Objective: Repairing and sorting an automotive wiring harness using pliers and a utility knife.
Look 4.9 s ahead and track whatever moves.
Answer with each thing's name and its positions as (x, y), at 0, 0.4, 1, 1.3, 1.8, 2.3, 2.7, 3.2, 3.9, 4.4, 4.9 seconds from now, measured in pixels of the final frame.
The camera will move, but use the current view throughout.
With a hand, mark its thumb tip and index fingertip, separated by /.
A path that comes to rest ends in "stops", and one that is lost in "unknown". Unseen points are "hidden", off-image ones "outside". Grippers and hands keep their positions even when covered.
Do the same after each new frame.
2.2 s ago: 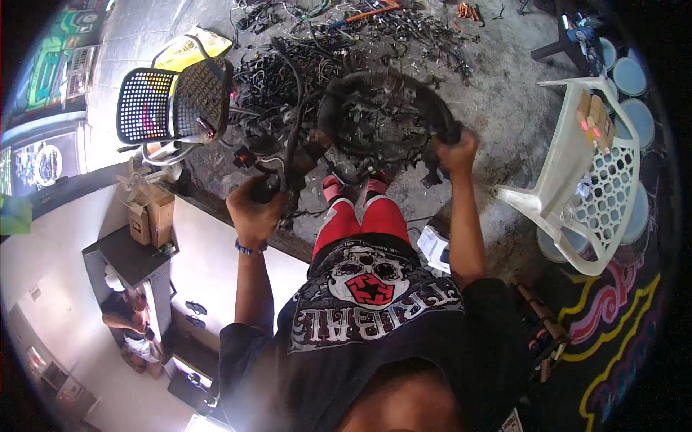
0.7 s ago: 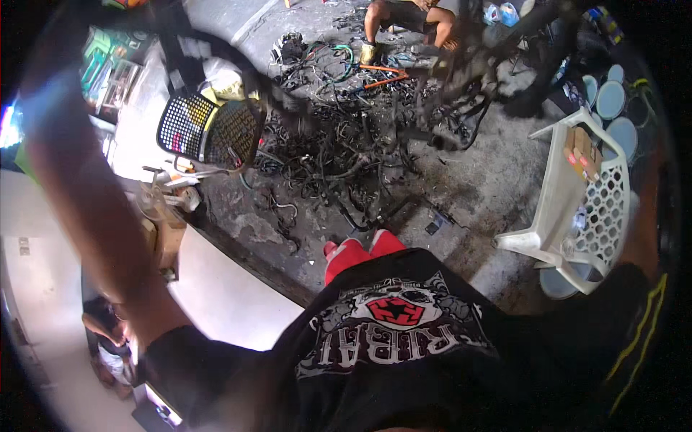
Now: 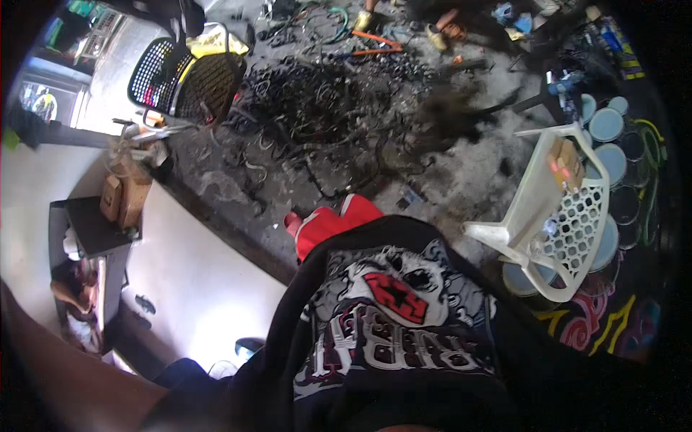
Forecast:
black wiring harness: (178, 16) outside (385, 15) (369, 11) (269, 66) (264, 103) (260, 103) (279, 101) (274, 125) (246, 127) (307, 91)
left hand: outside (279, 23)/(287, 15) (211, 96)/(202, 91) (155, 95)/(142, 85) (181, 120)/(169, 106) (175, 165)/(165, 155) (165, 178)/(157, 164) (176, 180)/(166, 168) (179, 195)/(169, 185) (125, 192)/(114, 176) (181, 154)/(176, 144)
right hand: outside (595, 68)/(611, 62) (541, 63)/(558, 50) (573, 55)/(582, 43) (494, 79)/(504, 69) (407, 110)/(421, 91) (391, 105)/(399, 91) (404, 127)/(417, 106) (392, 153)/(405, 134) (424, 90)/(419, 70) (433, 95)/(436, 75)

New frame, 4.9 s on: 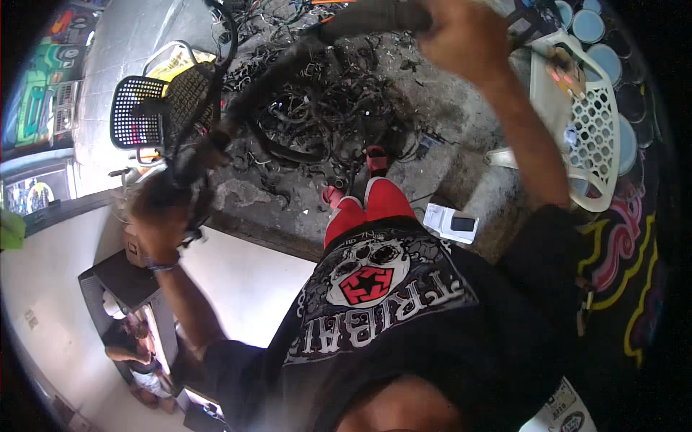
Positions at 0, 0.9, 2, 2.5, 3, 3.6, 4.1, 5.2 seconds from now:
black wiring harness: (290, 63) (266, 183) (285, 259) (339, 286) (372, 212) (437, 211) (476, 200) (478, 224)
left hand: (180, 187)/(170, 179) (256, 280)/(250, 283) (269, 334)/(261, 333) (230, 328)/(217, 317) (276, 274)/(265, 263) (302, 279)/(291, 267) (272, 274)/(255, 251) (297, 331)/(273, 320)
right hand: (427, 23)/(422, 1) (339, 158)/(326, 138) (361, 247)/(356, 226) (541, 270)/(563, 235) (479, 231)/(487, 196) (564, 211)/(574, 173) (606, 173)/(614, 139) (600, 136)/(608, 109)

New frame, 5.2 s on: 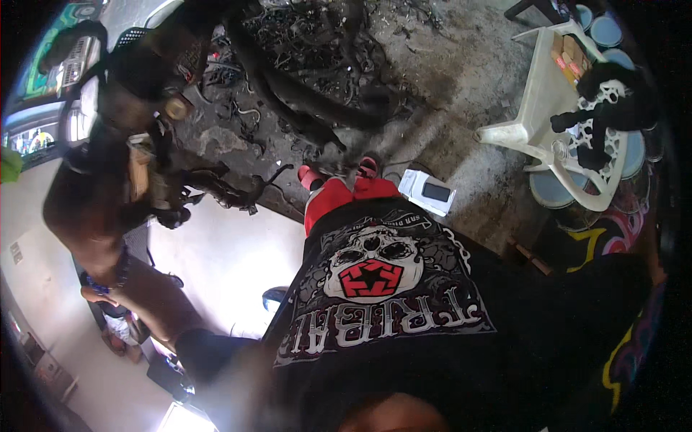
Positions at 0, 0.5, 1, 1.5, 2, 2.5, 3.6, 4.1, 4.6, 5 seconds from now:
black wiring harness: (222, 16) outside (244, 3) (217, 38) (230, 38) (234, 9) hidden hidden hidden outside
left hand: (121, 154)/(111, 139) (148, 54)/(153, 47) (180, 60)/(179, 53) (178, 96)/(176, 88) (187, 98)/(186, 93) (195, 64)/(194, 59) unknown

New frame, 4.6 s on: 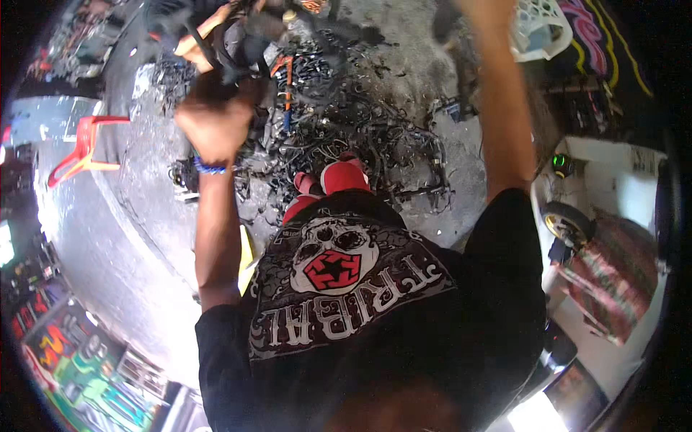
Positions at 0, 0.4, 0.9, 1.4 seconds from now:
black wiring harness: (276, 22) (288, 61) (86, 72) (55, 148)
left hand: (252, 72)/(234, 75) (245, 129)/(239, 127) (84, 222)/(72, 223) (79, 253)/(75, 260)
right hand: outside (352, 71)/(364, 53) unknown

